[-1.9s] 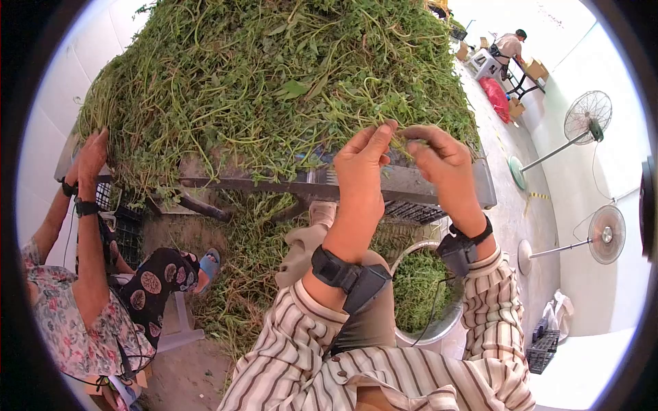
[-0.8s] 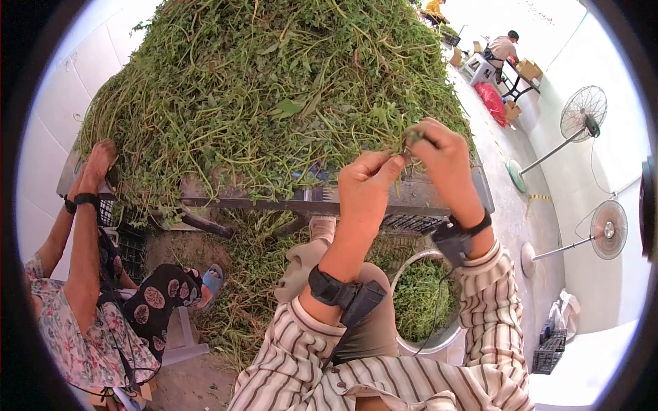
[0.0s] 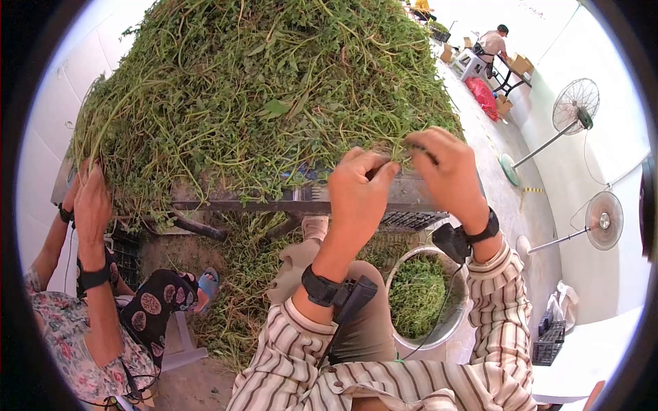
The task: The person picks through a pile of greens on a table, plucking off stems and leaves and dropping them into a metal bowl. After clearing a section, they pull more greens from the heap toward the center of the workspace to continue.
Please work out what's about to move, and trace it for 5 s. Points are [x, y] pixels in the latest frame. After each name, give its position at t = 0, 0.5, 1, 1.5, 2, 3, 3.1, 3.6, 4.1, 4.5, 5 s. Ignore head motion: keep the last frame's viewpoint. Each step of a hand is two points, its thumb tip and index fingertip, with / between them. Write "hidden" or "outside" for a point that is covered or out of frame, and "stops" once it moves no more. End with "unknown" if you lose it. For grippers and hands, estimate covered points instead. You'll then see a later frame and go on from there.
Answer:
long green stem: [398, 160] [402, 160] [409, 165] [399, 177] [337, 136] [265, 144] [282, 144] [319, 146] [325, 146] [330, 145] [343, 147]
handful of plucked leaves: [419, 151] [445, 139] [437, 146] [471, 242] hidden hidden hidden hidden hidden hidden hidden
small leafy sprig: hidden hidden hidden hidden hidden hidden hidden hidden hidden [428, 119] [458, 183]
left hand: [394, 168]/[388, 167] [396, 170]/[390, 170] [403, 173]/[401, 178] [401, 165]/[404, 172] [338, 140]/[354, 144] [258, 145]/[279, 140] [275, 143]/[291, 140] [316, 145]/[325, 138] [320, 144]/[329, 136] [328, 145]/[338, 136] [338, 142]/[349, 136]
right hand: [417, 153]/[409, 139] [433, 134]/[424, 114] [434, 150]/[430, 140] [466, 247]/[469, 239] [418, 214]/[412, 196] [372, 149]/[353, 130] [381, 148]/[359, 132] [407, 149]/[393, 142] [377, 151]/[390, 147] [422, 113]/[434, 132] [444, 181]/[448, 194]

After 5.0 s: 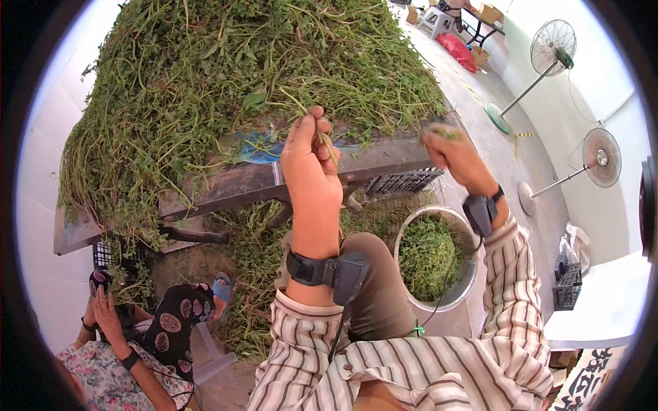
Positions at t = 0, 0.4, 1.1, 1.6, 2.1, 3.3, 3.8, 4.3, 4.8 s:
long green stem: [311, 120] [317, 122] [323, 125] [333, 125] [326, 122] hidden [325, 123] stops
small leafy sprig: [440, 134] [470, 217] [473, 233] hidden hidden hidden hidden hidden hidden
green stalk with leafy tip: hidden hidden hidden hidden hidden hidden [381, 85] [422, 37] [358, 21]
left hand: [304, 117]/[314, 109] [310, 121]/[320, 112] [317, 120]/[327, 114] [328, 120]/[338, 115] [323, 122]/[333, 115] unknown
right hand: [425, 134]/[432, 147] [468, 218]/[471, 223] [475, 237]/[477, 237] [450, 152]/[451, 153] [387, 111]/[393, 100] [406, 71]/[404, 76] [382, 86]/[383, 80] [424, 26]/[420, 26] [383, 54]/[383, 50]

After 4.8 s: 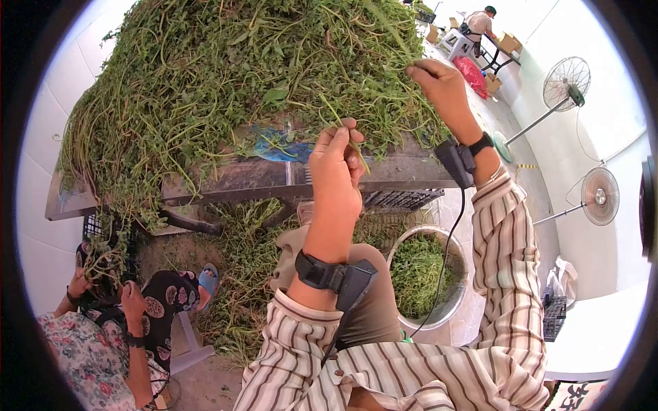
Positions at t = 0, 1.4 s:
green stalk with leafy tip: [393, 36] [368, 87]
left hand: [341, 128]/[349, 123] [353, 122]/[363, 118]
right hand: [412, 72]/[411, 68] [404, 104]/[399, 84]

